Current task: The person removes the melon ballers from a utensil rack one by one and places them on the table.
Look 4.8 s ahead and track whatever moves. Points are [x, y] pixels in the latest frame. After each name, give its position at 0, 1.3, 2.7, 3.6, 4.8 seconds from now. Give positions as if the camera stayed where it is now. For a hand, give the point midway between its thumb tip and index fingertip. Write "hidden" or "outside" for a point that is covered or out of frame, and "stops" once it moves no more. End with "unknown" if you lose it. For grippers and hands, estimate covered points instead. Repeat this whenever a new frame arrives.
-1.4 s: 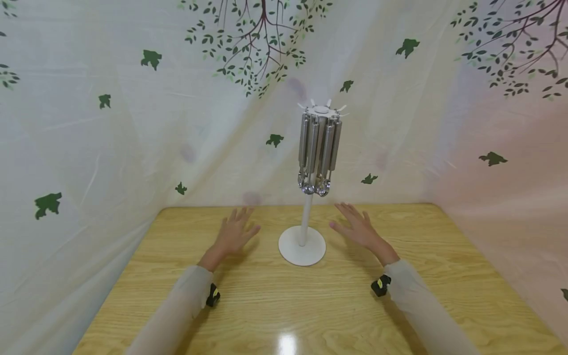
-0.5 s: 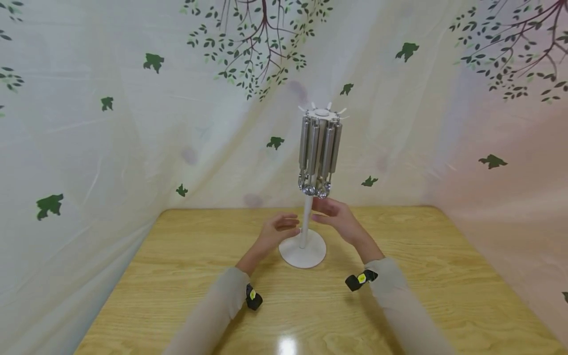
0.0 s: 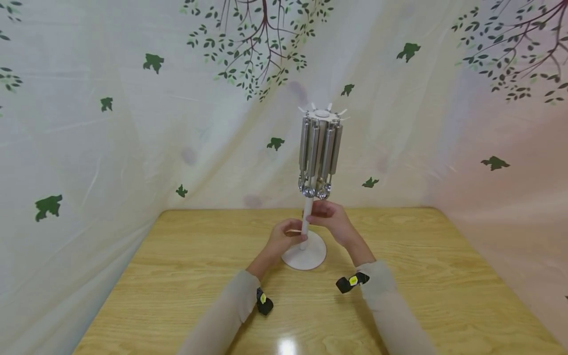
white utensil rack: [310, 190] [329, 190] stops
steel melon baller: [312, 157] [337, 154] [343, 156] stops
left hand: [307, 230] [322, 229] [324, 212] [341, 156] [345, 154]
right hand: [307, 214] [324, 212] [330, 212] stops

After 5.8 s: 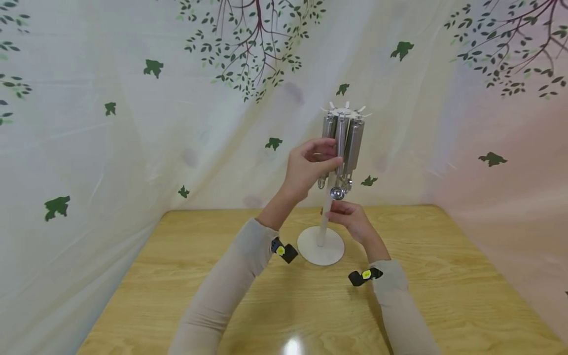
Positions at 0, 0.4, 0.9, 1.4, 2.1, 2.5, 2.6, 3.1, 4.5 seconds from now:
steel melon baller: [340, 155] [337, 157] [323, 164] [296, 191] [281, 221] [280, 227] [280, 228] [283, 230] [283, 233]
left hand: [339, 151] [335, 152] [323, 161] [298, 185] [282, 213] [281, 218] [282, 220] [284, 220] [284, 226]

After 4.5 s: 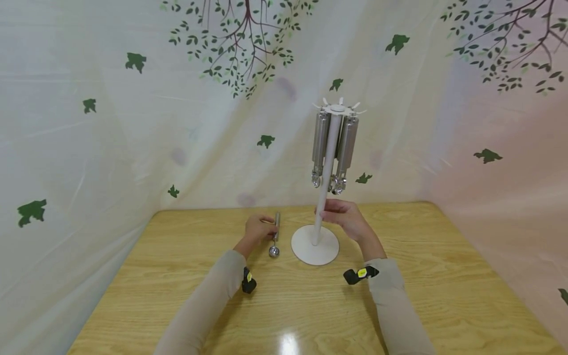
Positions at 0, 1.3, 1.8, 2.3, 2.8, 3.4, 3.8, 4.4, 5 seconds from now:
left hand: [278, 226] [277, 228] [279, 213] [298, 162] [315, 146] stops

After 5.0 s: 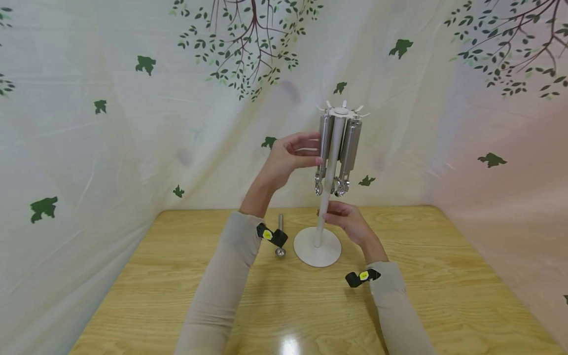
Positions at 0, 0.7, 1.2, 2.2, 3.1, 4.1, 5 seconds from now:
steel melon baller: [323, 154] [321, 154] [309, 157] [271, 210] [269, 234] stops
left hand: [322, 148] [320, 147] [309, 153] [273, 202] [270, 225] [272, 227] [273, 229]

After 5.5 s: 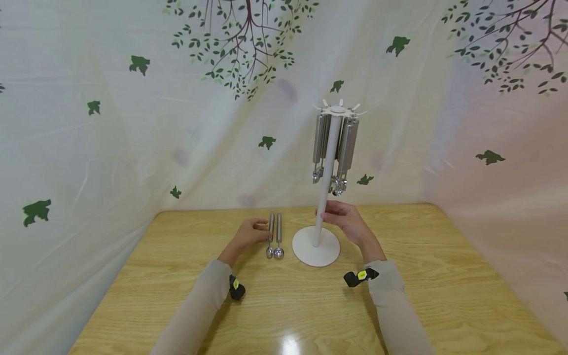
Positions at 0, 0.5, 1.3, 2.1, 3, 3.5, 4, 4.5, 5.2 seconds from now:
steel melon baller: [318, 148] [318, 148] [318, 148] [318, 148] [315, 146] [310, 144] [303, 155] [287, 173] [260, 207]
left hand: [271, 228] [277, 200] [313, 145] [319, 143] [315, 139] [310, 138] [302, 148] [287, 167] [259, 199]

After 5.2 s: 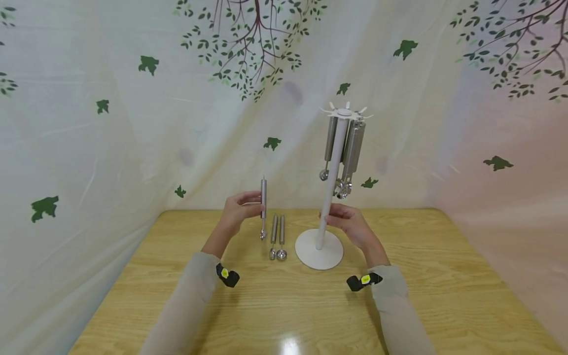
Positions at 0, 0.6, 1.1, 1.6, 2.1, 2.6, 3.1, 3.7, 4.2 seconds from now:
steel melon baller: [264, 208] [260, 228] [261, 234] [262, 236] stops
left hand: [264, 200] [261, 219] [263, 224] [263, 226] [265, 229] [265, 230] [265, 230] [263, 228] [270, 209]

